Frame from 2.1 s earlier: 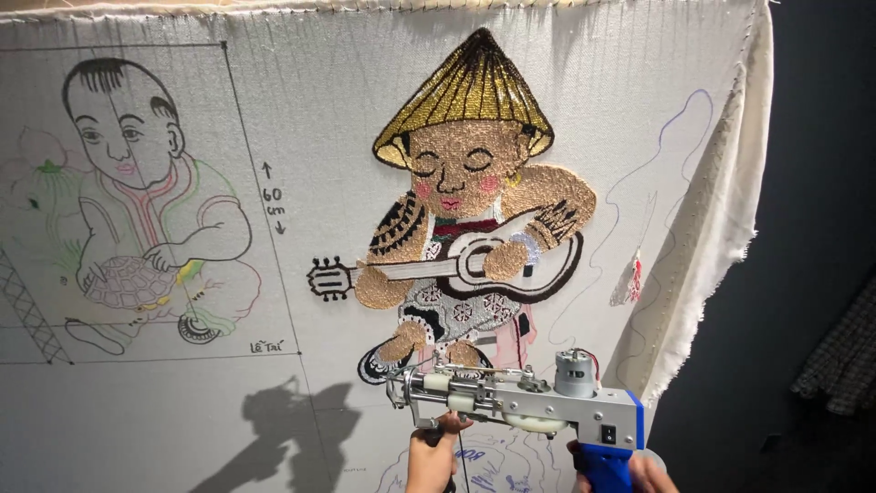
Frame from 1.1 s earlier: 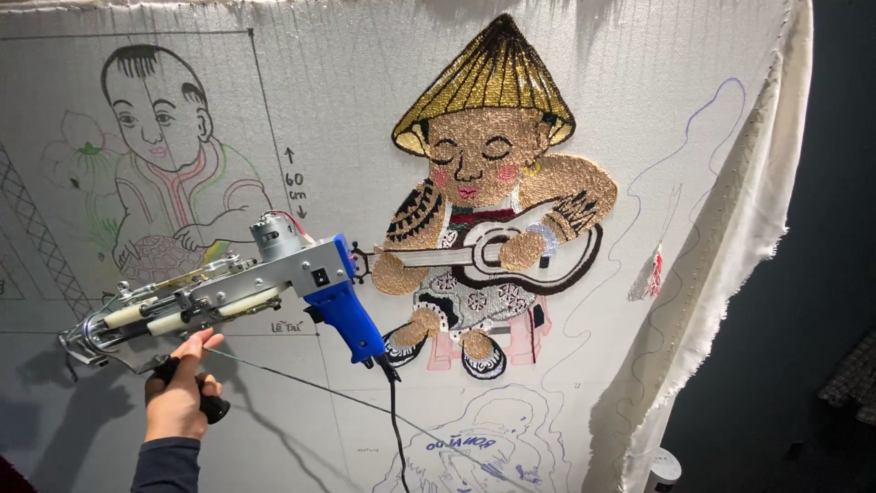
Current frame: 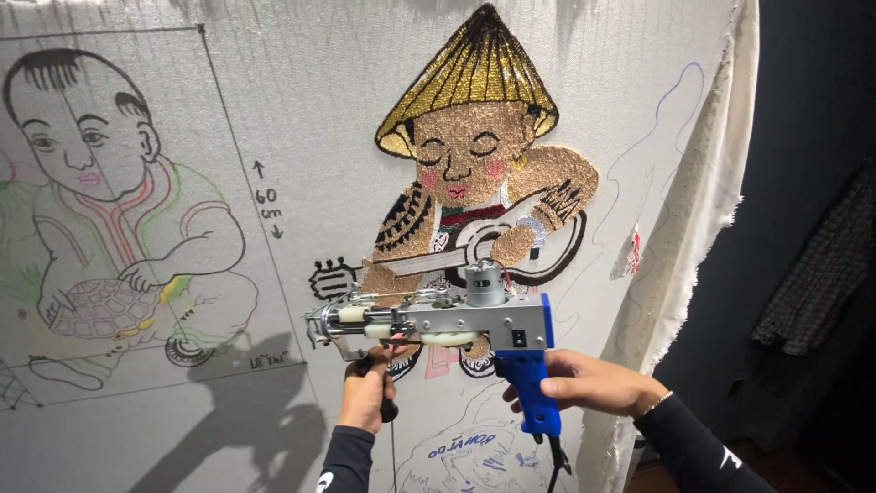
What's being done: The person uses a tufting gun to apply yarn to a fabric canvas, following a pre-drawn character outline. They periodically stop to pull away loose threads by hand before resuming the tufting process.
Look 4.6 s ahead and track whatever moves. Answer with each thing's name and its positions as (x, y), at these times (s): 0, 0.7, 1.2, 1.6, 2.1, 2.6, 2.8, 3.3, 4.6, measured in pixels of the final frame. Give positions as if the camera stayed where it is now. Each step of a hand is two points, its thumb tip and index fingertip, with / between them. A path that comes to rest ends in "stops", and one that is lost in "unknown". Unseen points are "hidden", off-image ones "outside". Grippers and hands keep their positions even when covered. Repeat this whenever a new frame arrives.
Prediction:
silver and blue tufting gun: (452, 323) (578, 312) (587, 319) (584, 298) (580, 258) (579, 257) (579, 256) (586, 255) (548, 266)
dark yarn strand: (393, 445) (485, 414) (506, 404) (503, 378) (497, 358) (495, 361) (496, 362) (499, 364) (483, 352)
left hand: (384, 351)/(395, 345) (499, 321)/(502, 330) (506, 328)/(512, 333) (505, 296)/(502, 290) (521, 263)/(507, 265) (521, 264)/(508, 267) (522, 265)/(509, 266) (521, 266)/(512, 266) (501, 253)/(498, 259)
right hand: (541, 393)/(507, 379) (624, 343)/(602, 364) (623, 352)/(604, 370) (612, 332)/(596, 350) (592, 288)/(586, 303) (587, 285)/(581, 302) (589, 286)/(583, 304) (598, 280)/(589, 301) (527, 282)/(543, 275)

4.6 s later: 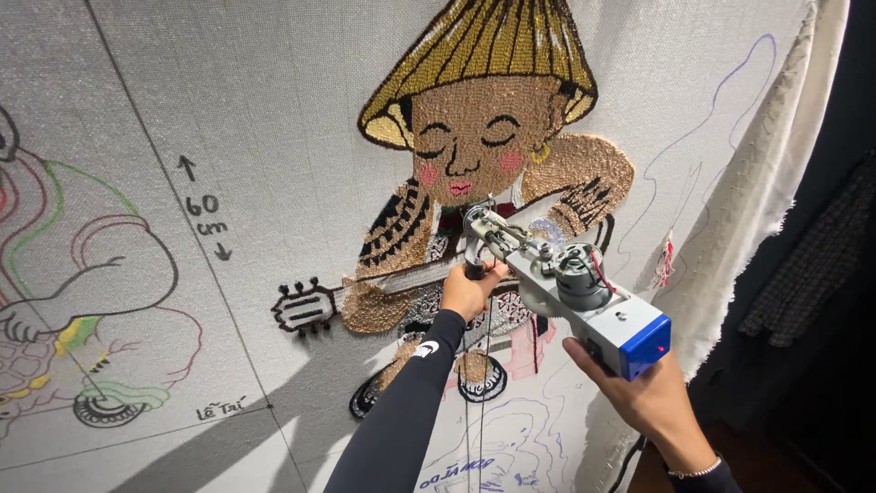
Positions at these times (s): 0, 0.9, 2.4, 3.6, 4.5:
silver and blue tufting gun: (575, 299) (579, 283) (622, 291) (579, 279) (584, 281)
dark yarn strand: (485, 390) (483, 386) (509, 400) (487, 384) (507, 384)
left hand: (505, 267)/(498, 271) (504, 265)/(493, 260) (538, 286)/(530, 284) (505, 265)/(498, 263) (507, 264)/(501, 261)
right hand: (567, 344)/(584, 330) (582, 327)/(574, 345) (648, 342)/(627, 360) (579, 324)/(573, 342) (585, 322)/(571, 340)

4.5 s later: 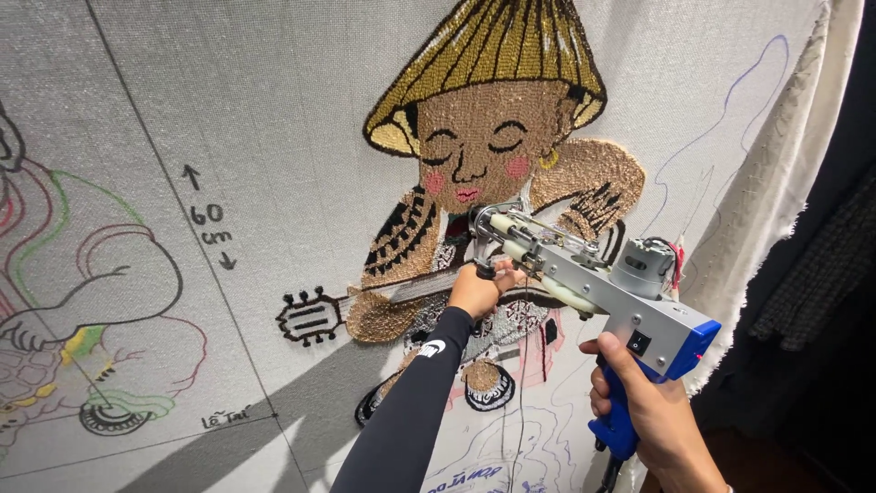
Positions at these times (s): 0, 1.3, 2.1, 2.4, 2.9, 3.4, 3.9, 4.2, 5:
silver and blue tufting gun: (600, 294) (649, 299) (603, 290) (606, 289) (610, 290) (657, 303) (659, 298) (650, 296) (605, 289)
left hand: (521, 275)/(514, 271) (556, 299)/(549, 297) (528, 276)/(521, 281) (525, 273)/(520, 271) (526, 273)/(520, 277) (551, 287)/(551, 291) (562, 290)/(553, 290) (559, 292)/(552, 291) (529, 276)/(523, 289)
right hand: (602, 338)/(587, 355) (681, 354)/(647, 370) (609, 340)/(601, 359) (612, 339)/(601, 358) (613, 336)/(602, 358) (696, 361)/(666, 372) (695, 354)/(669, 372) (686, 351)/(652, 366) (611, 338)/(597, 349)

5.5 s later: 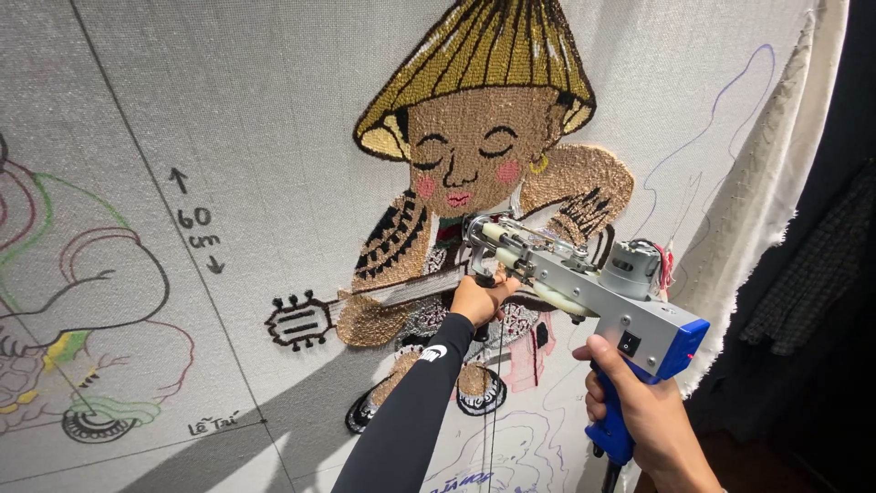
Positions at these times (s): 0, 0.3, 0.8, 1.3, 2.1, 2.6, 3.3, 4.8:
silver and blue tufting gun: (589, 294) (585, 292) (592, 295) (608, 298) (661, 313) (659, 324) (650, 323) (648, 319)
dark yarn strand: (493, 397) (497, 396) (501, 396) (496, 398) (548, 403) (549, 408) (536, 406) (528, 414)
left hand: (517, 282)/(512, 290) (516, 280)/(506, 291) (514, 280)/(506, 285) (522, 285)/(520, 289) (482, 239)/(464, 235) (462, 230)/(457, 236) (469, 234)/(462, 238) (487, 276)/(484, 273)
right hand: (593, 343)/(577, 357) (591, 340)/(584, 361) (595, 342)/(582, 360) (631, 349)/(601, 363) (695, 373)/(649, 381) (693, 385)/(675, 366) (682, 383)/(655, 389) (682, 381)/(662, 379)

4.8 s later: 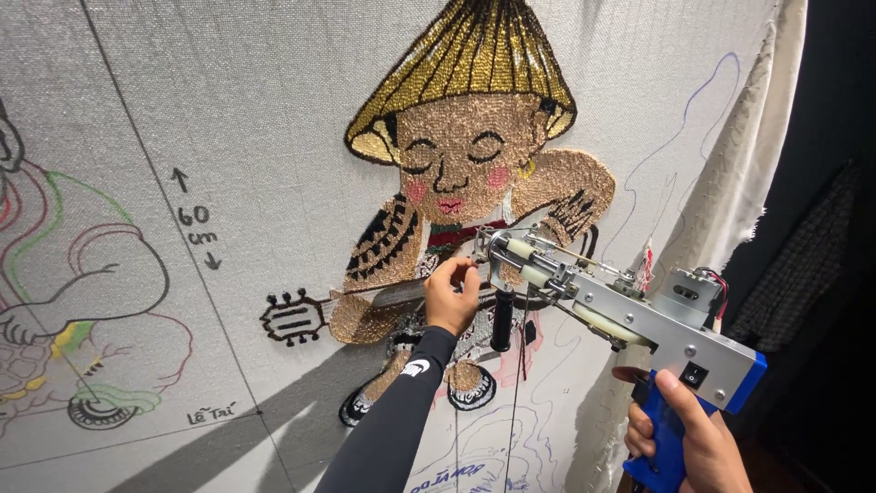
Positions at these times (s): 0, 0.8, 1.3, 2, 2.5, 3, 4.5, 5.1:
silver and blue tufting gun: (630, 312) (638, 314) (640, 317) (638, 327) (642, 326) (626, 314) (590, 284) (571, 280)
dark yarn strand: (515, 404) (519, 406) (519, 405) (520, 408) (523, 411) (511, 412) (493, 401) (479, 392)
left hand: (477, 271)/(475, 269) (463, 246)/(455, 247) (451, 230)/(447, 232) (458, 232)/(452, 234) (470, 260)/(466, 266) (530, 309)/(528, 302) (515, 286)/(512, 291) (500, 274)/(491, 281)
right hand: (661, 371)/(644, 371) (670, 374)/(652, 372) (674, 385)/(657, 376) (669, 385)/(633, 385) (675, 381)/(632, 391) (665, 371)/(633, 372) (609, 330)/(592, 344) (575, 328)/(568, 347)

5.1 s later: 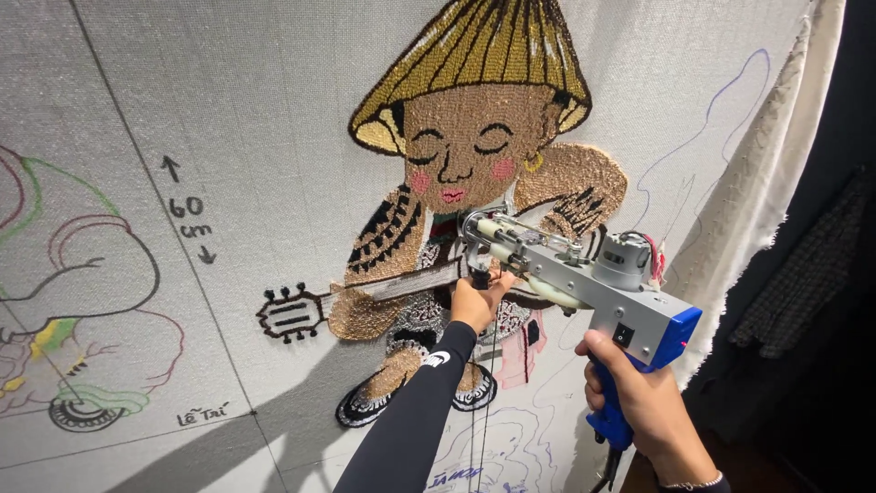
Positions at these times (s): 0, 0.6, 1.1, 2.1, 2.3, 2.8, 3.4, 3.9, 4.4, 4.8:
silver and blue tufting gun: (586, 285) (591, 288) (598, 294) (629, 301) (630, 300) (587, 295) (588, 296) (597, 293) (642, 311) (642, 307)
dark yarn strand: (487, 397) (501, 396) (490, 397) (509, 410) (514, 412) (494, 404) (498, 403) (493, 397) (525, 405) (521, 407)
left hand: (511, 276)/(501, 283) (514, 276)/(502, 280) (519, 280)/(505, 287) (537, 296)/(530, 301) (538, 295)/(531, 297) (513, 283)/(509, 288) (510, 278)/(491, 292) (517, 280)/(506, 287) (546, 301)/(541, 307) (550, 305)/(548, 303)
right hand: (593, 336)/(584, 355) (594, 339)/(587, 356) (601, 343)/(586, 353) (660, 359)/(629, 372) (659, 356)/(625, 367) (588, 353)/(587, 358) (589, 349)/(579, 364) (599, 347)/(582, 360) (672, 372)/(631, 381) (677, 369)/(635, 372)

